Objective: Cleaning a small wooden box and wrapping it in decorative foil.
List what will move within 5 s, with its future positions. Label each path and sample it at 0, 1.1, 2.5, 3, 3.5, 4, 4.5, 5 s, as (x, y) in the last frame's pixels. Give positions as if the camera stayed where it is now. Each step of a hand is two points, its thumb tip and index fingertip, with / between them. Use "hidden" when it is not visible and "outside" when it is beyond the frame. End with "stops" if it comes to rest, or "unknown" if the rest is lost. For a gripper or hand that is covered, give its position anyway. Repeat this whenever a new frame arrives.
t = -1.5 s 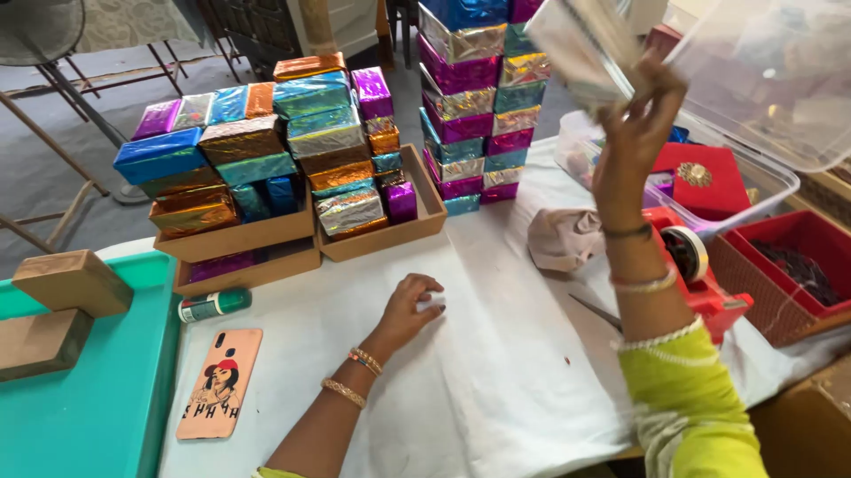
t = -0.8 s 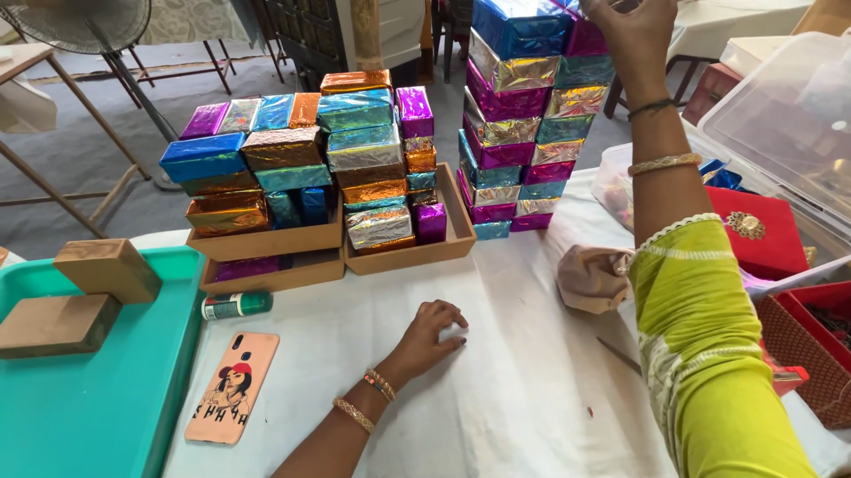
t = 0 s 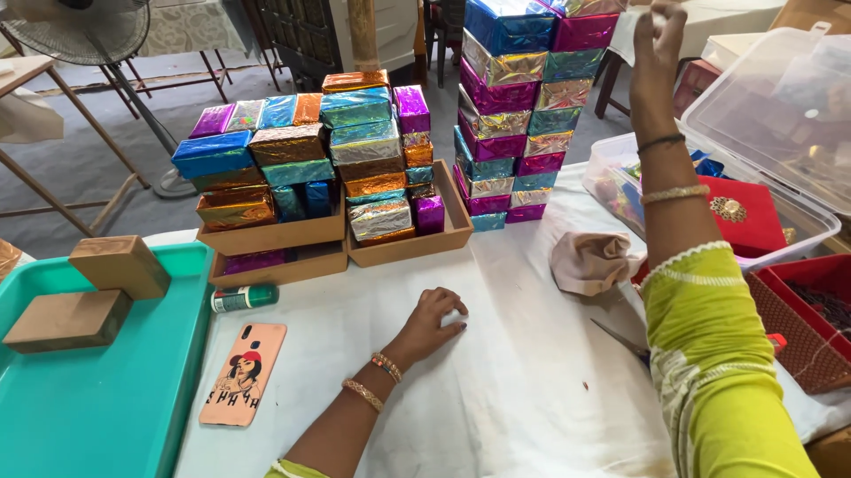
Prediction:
small hinged wooden box: (66, 320) (66, 320) (66, 320) (66, 320) (66, 320) (66, 320) (66, 320) (129, 260)
left hand: (464, 327)/(464, 316) (462, 327)/(465, 297) (532, 433)/(552, 399) (604, 309)/(612, 291) (730, 218)/(738, 201) (765, 263)/(758, 256) (414, 228)/(414, 220) (154, 284)/(127, 266)
right hand: (647, 14)/(652, 7) (562, 251)/(578, 259) (560, 251)/(574, 260) (556, 256)/(568, 261) (550, 246)/(555, 239) (548, 255)/(552, 259) (582, 240)/(601, 249) (577, 238)/(594, 247)

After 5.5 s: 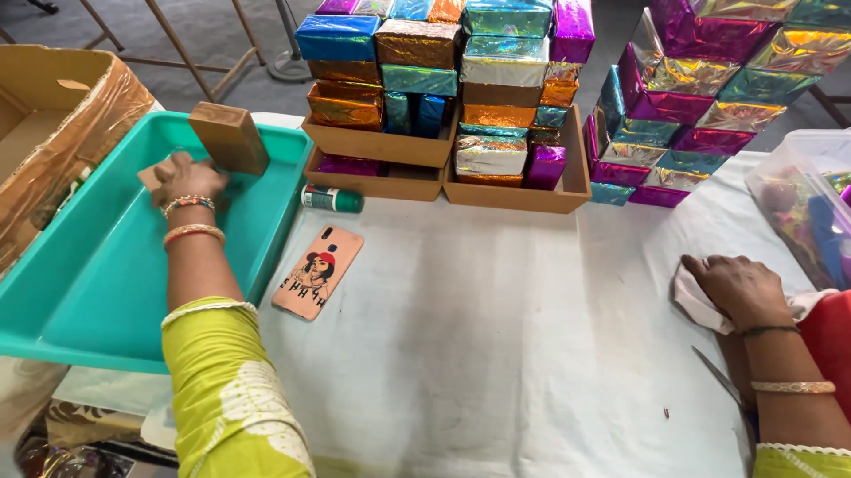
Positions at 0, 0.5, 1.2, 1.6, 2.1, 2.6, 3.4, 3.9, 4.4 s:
pale pink cloth: (697, 297) (706, 310) (672, 266) (634, 278) (667, 291) (669, 244) (683, 244) (670, 281) (669, 291)
small hinged wooden box: (173, 178) (195, 213) (621, 333) (593, 306) (608, 315) (633, 291) (623, 286) (594, 284) (587, 287)
left hand: (226, 177)/(211, 165) (207, 214)/(169, 185) (552, 341)/(578, 281) (572, 327)/(568, 259) (574, 333)/(555, 238) (578, 303)/(562, 250) (540, 266)/(558, 259) (520, 252)/(532, 232) (546, 285)/(540, 250)
right hand: (686, 262)/(702, 277) (721, 343)/(695, 316) (645, 255)/(666, 227) (566, 306)/(552, 276) (560, 319)/(545, 297) (648, 248)/(637, 230) (623, 261)/(631, 225) (568, 313)/(592, 238) (548, 331)/(587, 260)

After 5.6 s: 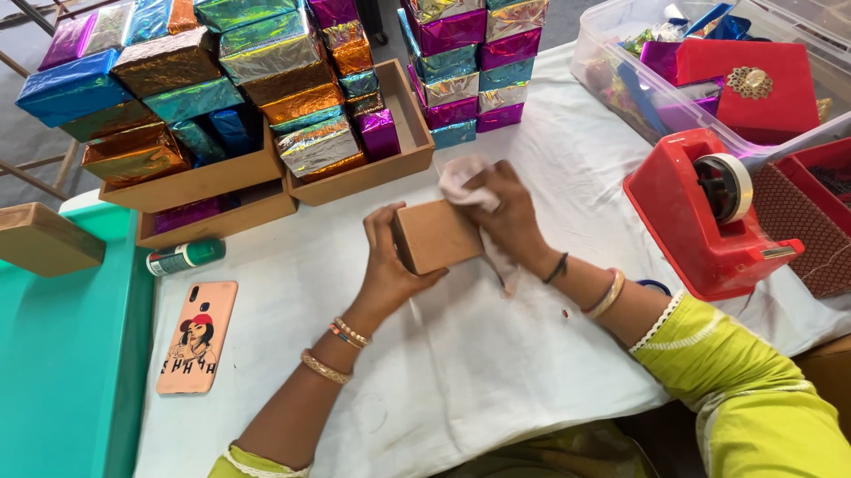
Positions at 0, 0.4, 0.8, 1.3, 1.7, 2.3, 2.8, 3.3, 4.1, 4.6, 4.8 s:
pale pink cloth: (467, 186) (438, 195) (564, 169) (564, 169) (564, 169) (564, 169) (564, 169) (564, 169) (522, 180) (458, 202) (465, 199)
small hinged wooden box: (437, 235) (441, 250) (468, 246) (437, 244) (435, 243) (433, 239) (443, 238) (455, 240) (449, 221) (457, 225) (457, 229)
left hand: (446, 272)/(400, 202) (457, 281)/(419, 217) (451, 289)/(437, 231) (449, 277)/(402, 204) (446, 274)/(404, 204) (446, 268)/(400, 203) (448, 279)/(406, 200) (449, 286)/(411, 196) (443, 265)/(398, 200) (455, 267)/(412, 199) (456, 269)/(415, 201)
right hand: (467, 209)/(464, 189) (450, 233)/(431, 210) (498, 171)/(502, 134) (462, 270)/(442, 201) (462, 271)/(441, 199) (457, 268)/(439, 198) (469, 275)/(447, 201) (482, 216)/(468, 196) (534, 155)/(526, 135) (476, 226)/(445, 214) (487, 213)/(475, 190)

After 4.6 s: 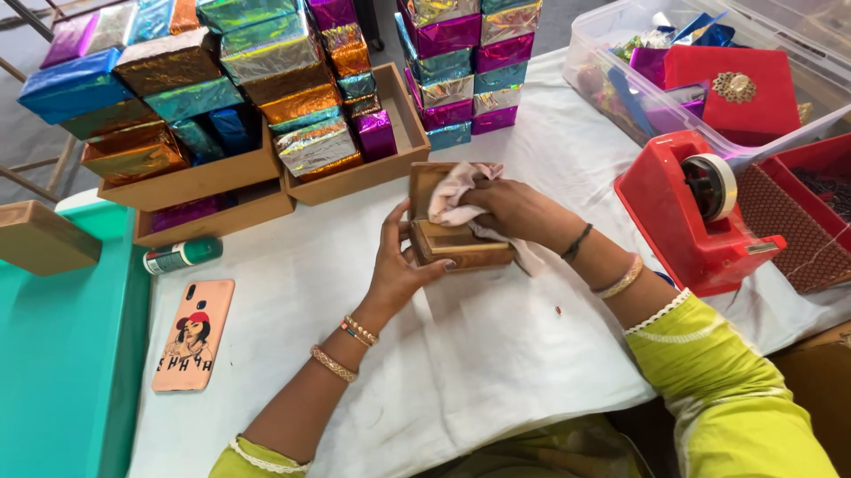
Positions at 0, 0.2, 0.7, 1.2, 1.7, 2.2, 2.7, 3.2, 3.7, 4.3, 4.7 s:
pale pink cloth: (460, 194) (466, 193) (447, 225) (438, 228) (445, 227) (445, 185) (507, 154) (530, 158) (530, 164) (555, 176) (555, 176)
small hinged wooden box: (455, 226) (455, 229) (444, 218) (448, 208) (442, 208) (441, 233) (448, 210) (433, 207) (430, 217) stops
left hand: (453, 267)/(410, 199) (453, 269)/(413, 201) (448, 274)/(405, 198) (452, 276)/(402, 196) (447, 272)/(397, 192) (446, 270)/(397, 193) (433, 264)/(392, 193) (426, 257)/(380, 194) (426, 268)/(376, 198) stops
right hand: (474, 226)/(443, 214) (485, 214)/(472, 192) (450, 257)/(454, 248) (443, 261)/(436, 246) (444, 267)/(427, 250) (467, 207)/(456, 179) (519, 155)/(507, 132) (542, 138)/(544, 116) (518, 169)/(521, 158) (778, 16)/(775, 21) (786, 195)/(778, 167)

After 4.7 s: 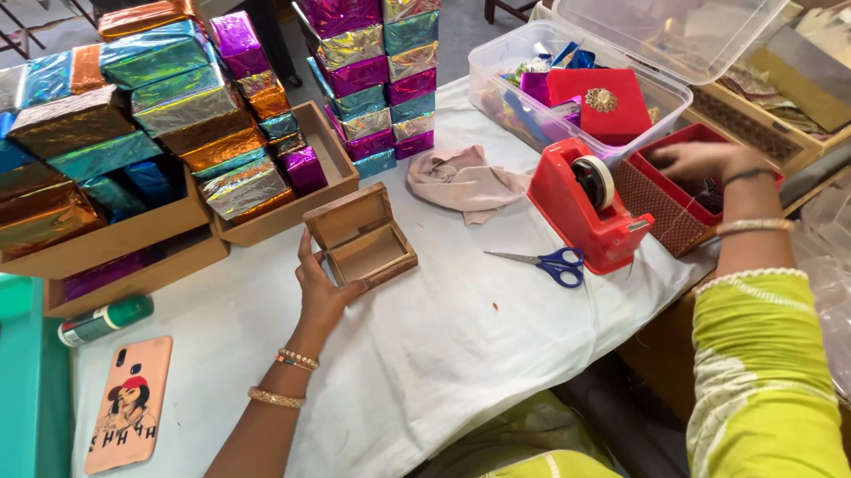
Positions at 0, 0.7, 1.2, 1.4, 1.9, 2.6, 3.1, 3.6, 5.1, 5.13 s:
dark bead necklace with red tassel: hidden (681, 152) (693, 143) (695, 136) (705, 123) (717, 121) (706, 91) (386, 223) (251, 207) (250, 206)
left hand: (368, 287)/(306, 231) (366, 289)/(305, 230) (363, 290)/(300, 231) (365, 289)/(301, 231) (365, 289)/(302, 231) (367, 286)/(304, 230) (366, 286)/(303, 231) (377, 271)/(324, 226) (160, 255)/(199, 199) (155, 255)/(194, 198)
right hand: (657, 177)/(648, 155) (684, 146)/(688, 134) (710, 124)/(712, 120) (720, 104)/(719, 104) (731, 65)/(720, 82) (761, 60)/(730, 61) (724, 19)/(715, 18) (382, 200)/(368, 184) (324, 167)/(318, 182) (323, 167)/(319, 179)

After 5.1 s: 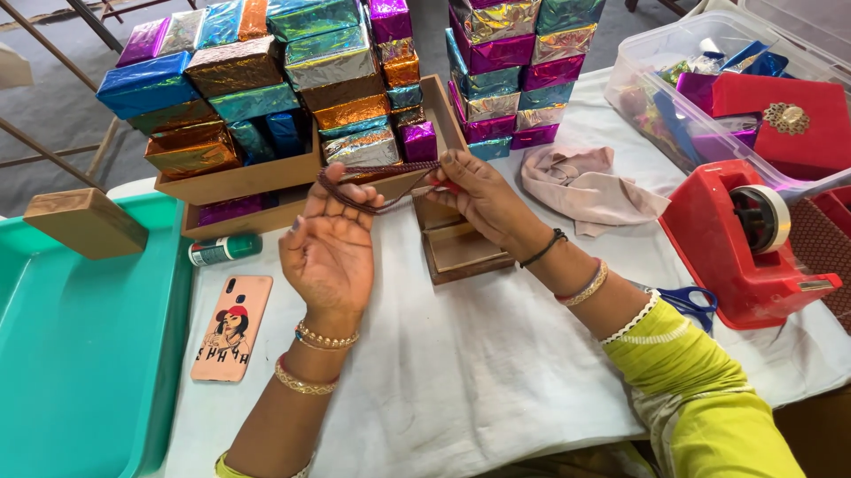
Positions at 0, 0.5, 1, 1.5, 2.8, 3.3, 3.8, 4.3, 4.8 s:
dark bead necklace with red tassel: (379, 185) (402, 212) (413, 220) (417, 228) (514, 318) (509, 319) (501, 296) hidden hidden
green-gold drawstring pouch: hidden hidden hidden hidden (667, 77) outside (614, 63) (458, 253) (377, 219)
left hand: (296, 218)/(335, 169) (371, 216)/(391, 178) (417, 233)/(419, 211) (407, 243)/(398, 216) (499, 313)/(508, 305) (494, 312)/(503, 304) (489, 300)/(503, 274) (457, 274)/(469, 253) (397, 234)/(428, 240)
right hand: (451, 157)/(443, 168) (410, 225)/(408, 209) (420, 233)/(402, 201) (440, 217)/(423, 190) (682, 69)/(681, 53) outside (656, 10)/(656, 15) (459, 200)/(468, 215) (427, 277)/(433, 260)

